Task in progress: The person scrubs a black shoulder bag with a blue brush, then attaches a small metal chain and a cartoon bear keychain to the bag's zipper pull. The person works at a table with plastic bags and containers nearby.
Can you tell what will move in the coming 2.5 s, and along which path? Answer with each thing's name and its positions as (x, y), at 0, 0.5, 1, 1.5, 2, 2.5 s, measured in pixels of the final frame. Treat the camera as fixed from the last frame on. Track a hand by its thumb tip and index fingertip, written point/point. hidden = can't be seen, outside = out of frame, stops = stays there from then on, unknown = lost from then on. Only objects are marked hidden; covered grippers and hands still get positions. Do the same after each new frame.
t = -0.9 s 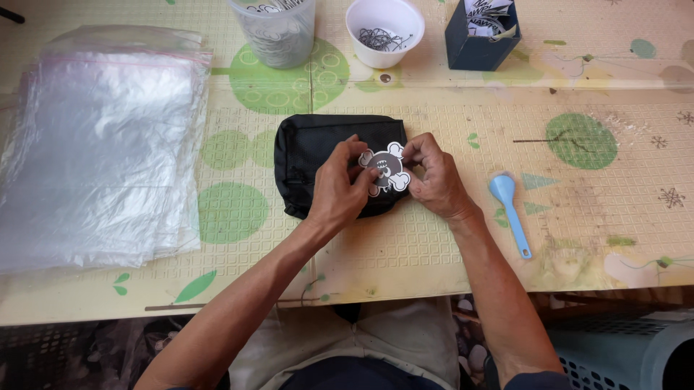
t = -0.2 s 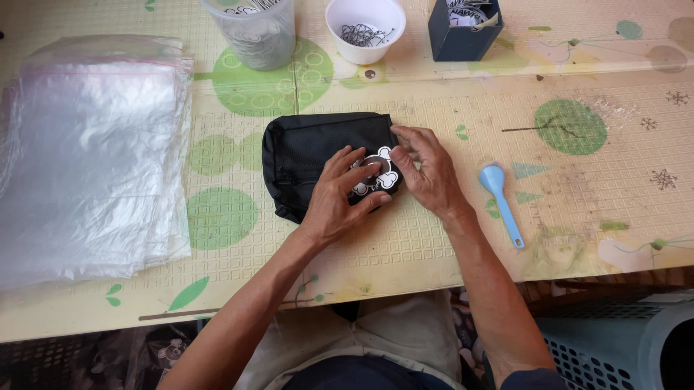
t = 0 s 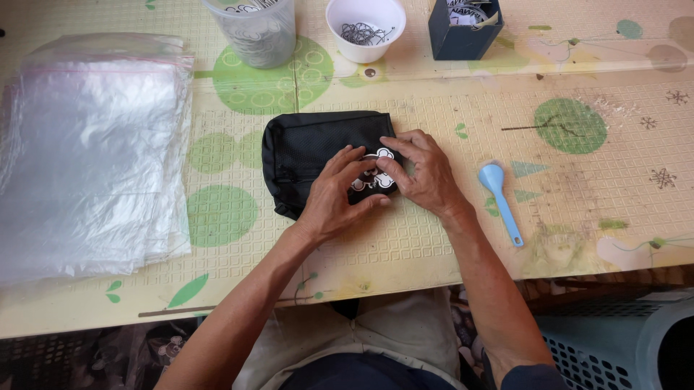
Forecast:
left hand: (388, 199)/(377, 162) (386, 205)/(376, 166) (308, 120)/(304, 111) (297, 122)/(300, 111) stops
right hand: (380, 160)/(381, 139) (379, 165)/(383, 145) (479, 54)/(477, 50) (488, 2)/outside outside outside

